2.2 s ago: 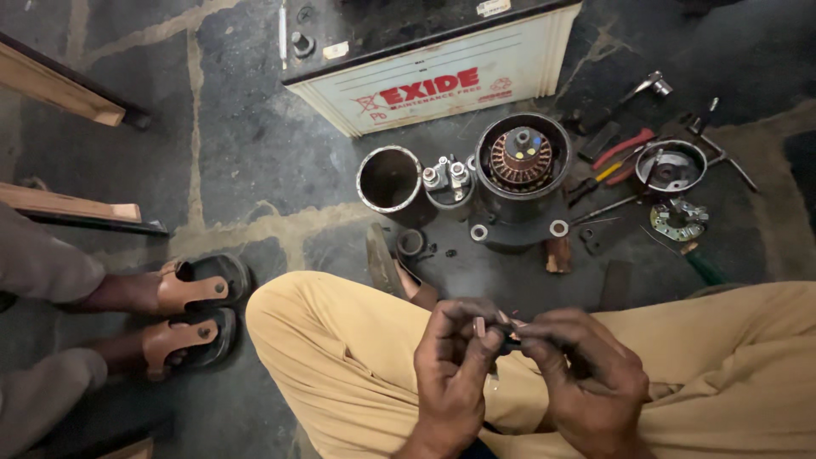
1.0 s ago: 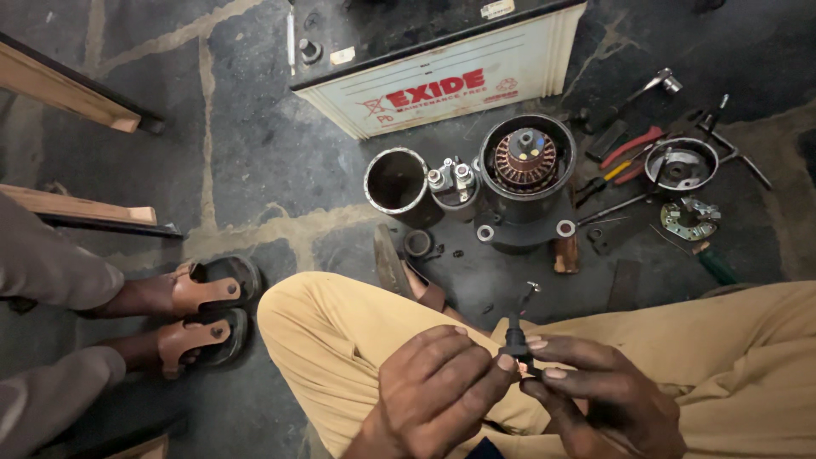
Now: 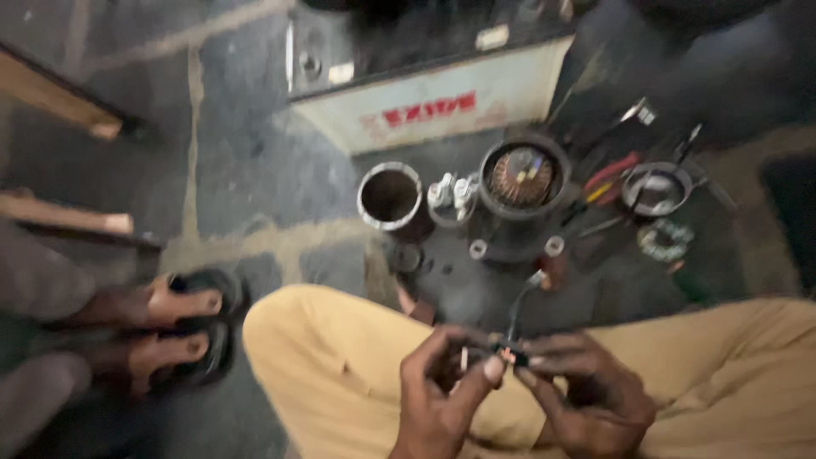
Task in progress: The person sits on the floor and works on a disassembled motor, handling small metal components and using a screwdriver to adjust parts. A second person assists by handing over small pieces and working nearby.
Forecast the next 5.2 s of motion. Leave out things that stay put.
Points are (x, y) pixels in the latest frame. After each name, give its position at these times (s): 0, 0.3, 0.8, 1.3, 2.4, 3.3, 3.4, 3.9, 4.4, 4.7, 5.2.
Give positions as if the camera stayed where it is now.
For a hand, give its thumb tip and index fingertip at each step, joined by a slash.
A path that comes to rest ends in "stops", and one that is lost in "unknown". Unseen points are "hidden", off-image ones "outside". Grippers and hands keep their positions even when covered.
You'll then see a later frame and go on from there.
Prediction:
round metal brush holder plate: (664, 240) (664, 240) (664, 240) (664, 240) (666, 240) (602, 221) (586, 200) (554, 202) (515, 217) (357, 204) (391, 190)
carbon brushes with black grommet and lead: (507, 347) (546, 362) (586, 230) (490, 271) (503, 277) hidden hidden hidden hidden hidden hidden
left hand: (496, 360)/(491, 349) (545, 357)/(543, 347) (575, 228)/(570, 215) (496, 273)/(492, 257) (503, 291)/(506, 276) (597, 254)/(587, 210) (582, 240)/(576, 211) (581, 254)/(524, 192) (573, 263)/(523, 207) (475, 241)/(437, 194) (471, 206)/(439, 175)
right hand: (523, 376)/(542, 367) (577, 374)/(573, 360) (639, 242)/(653, 223) (532, 283)/(547, 276) (659, 247)/(667, 226) (669, 208)/(623, 217) (658, 185)/(622, 200) (698, 192)/(643, 179) (639, 176)/(591, 200) outside outside

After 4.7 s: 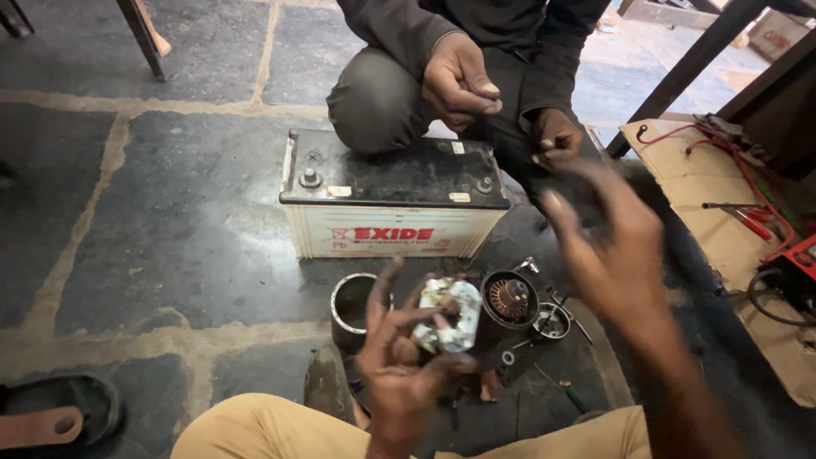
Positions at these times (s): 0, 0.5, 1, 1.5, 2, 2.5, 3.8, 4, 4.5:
round metal brush holder plate: (446, 315) (434, 305) (466, 317) (476, 326) (478, 329) (478, 331) (462, 326) (466, 333) (463, 344)
left hand: (475, 355)/(443, 314) (448, 327)/(421, 298) (483, 349)/(462, 310) (497, 366)/(468, 317) (497, 371)/(469, 322) (501, 374)/(469, 325) (488, 358)/(468, 340) (486, 361)/(471, 348) (488, 361)/(466, 347)
right hand: (557, 208)/(564, 180) (593, 219)/(580, 207) (502, 345)/(484, 326) (501, 332)/(500, 309) (516, 346)/(494, 317) (518, 354)/(494, 323) (486, 366)/(503, 343) (499, 366)/(511, 351) (500, 363)/(499, 337)

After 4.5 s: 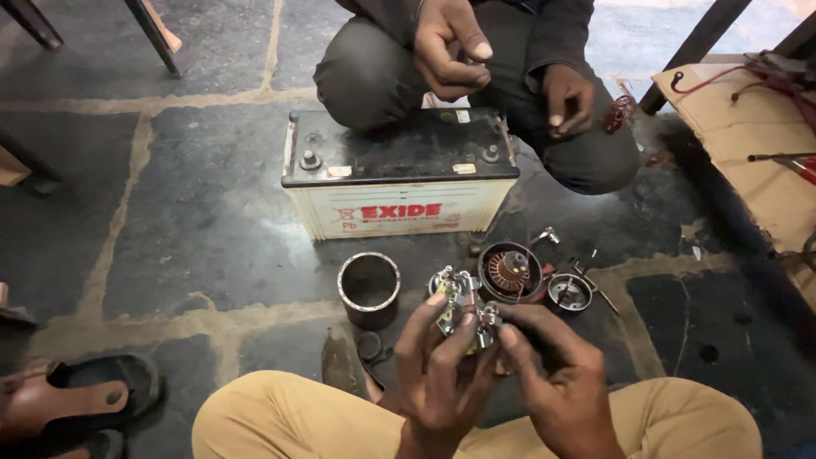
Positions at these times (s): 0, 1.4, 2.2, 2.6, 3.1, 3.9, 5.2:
round metal brush holder plate: (467, 317) (484, 325) (478, 345) (462, 350) (463, 358) (470, 369) (475, 363)
thin copper wire strand: hidden hidden hidden (512, 344) (516, 352) stops
left hand: (491, 334)/(464, 320) (486, 337)/(480, 295) (492, 347)/(485, 316) (471, 353)/(470, 319) (477, 366)/(474, 330) (486, 386)/(487, 344) (489, 374)/(488, 335)
right hand: (506, 336)/(505, 310) (533, 348)/(535, 328) (538, 359)/(540, 338) (538, 373)/(527, 354) (529, 365)/(542, 345) (535, 384)/(522, 366) (551, 386)/(537, 352)

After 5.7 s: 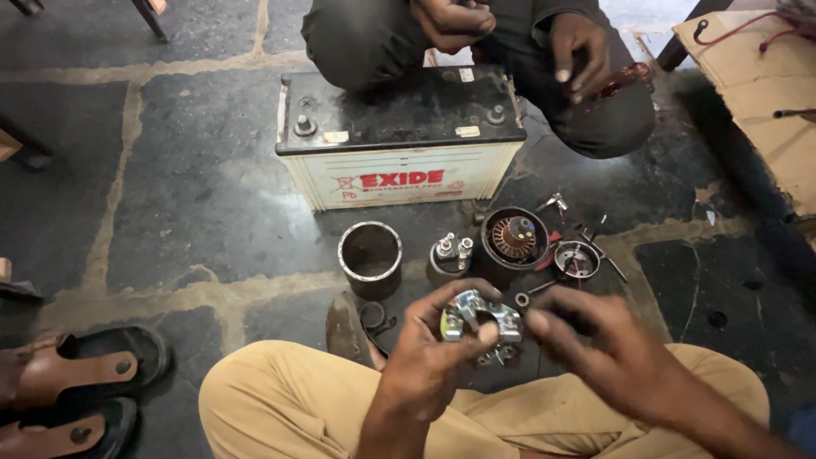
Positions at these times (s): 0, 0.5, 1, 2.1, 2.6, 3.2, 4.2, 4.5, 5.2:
round metal brush holder plate: (481, 324) (485, 327) (488, 328) (483, 326) (501, 344) (494, 336) (482, 328) (471, 339) (425, 350)
thin copper wire strand: (529, 322) (531, 323) hidden (529, 328) (538, 327) (548, 327) hidden hidden hidden
left hand: (494, 336)/(495, 298) (498, 340)/(500, 302) (507, 338)/(506, 302) (500, 340)/(498, 304) (523, 354)/(519, 320) (518, 348)/(511, 314) (502, 341)/(496, 305) (491, 350)/(487, 321) (433, 358)/(433, 331)
right hand: (536, 325)/(533, 314) (556, 360)/(537, 325) (558, 337)/(546, 318) (553, 373)/(538, 330) (554, 348)/(553, 351) (560, 362)/(551, 331) (543, 348)/(540, 311) (542, 361)/(535, 338) (505, 376)/(508, 358)

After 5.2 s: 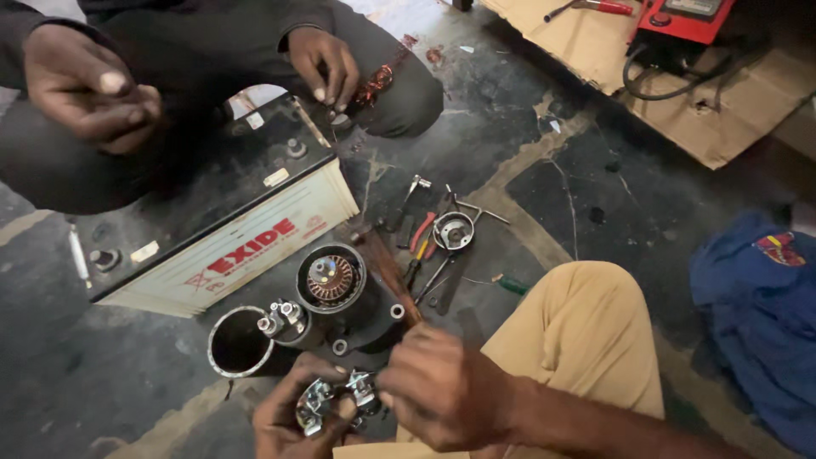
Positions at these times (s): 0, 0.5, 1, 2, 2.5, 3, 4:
round metal brush holder plate: (338, 400) (317, 407) (298, 395) (281, 384) (284, 383) (294, 384) (291, 383)
red-handled pliers: (421, 238) (421, 238) (440, 238) (480, 236) (450, 394) (384, 371) (437, 333)
thin copper wire strand: hidden (378, 381) (345, 376) (334, 349) (336, 343) hidden hidden
left hand: (350, 403)/(338, 377) (331, 408)/(317, 382) (318, 396)/(301, 371) (302, 382)/(280, 358) (304, 377)/(280, 354) (315, 375)/(289, 351) (303, 386)/(285, 354)
right hand: (391, 400)/(390, 379) (405, 234)/(421, 193) (419, 209)/(442, 189) (499, 239)/(488, 217) (467, 397)/(450, 380) (413, 397)/(399, 360) (446, 338)/(446, 316)

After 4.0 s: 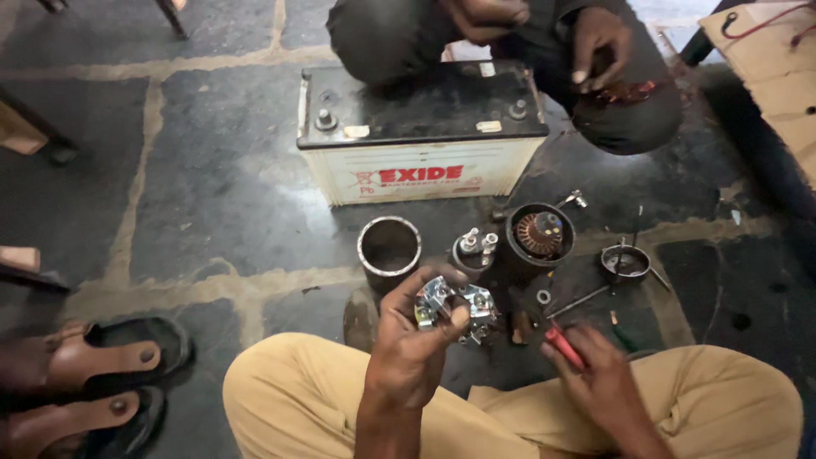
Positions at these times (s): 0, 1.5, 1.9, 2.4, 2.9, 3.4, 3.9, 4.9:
round metal brush holder plate: (454, 307) (474, 326) (479, 333) (475, 329) (483, 337) (494, 354) (488, 338) (487, 328)
red-handled pliers: (556, 342) (610, 315) (617, 312) (617, 311) (628, 321) (650, 372) (631, 345) (614, 329)
left hand: (467, 316)/(457, 281) (489, 333)/(482, 301) (493, 344)/(485, 310) (488, 340)/(482, 299) (502, 350)/(495, 313) (512, 367)/(509, 330) (506, 351)/(502, 313) (493, 332)/(494, 294)
right hand: (548, 351)/(556, 333) (527, 346)/(547, 328) (532, 340)/(553, 315) (534, 349)/(550, 326) (544, 353)/(561, 330) (550, 373)/(572, 360) (546, 360)/(567, 337) (535, 350)/(554, 333)

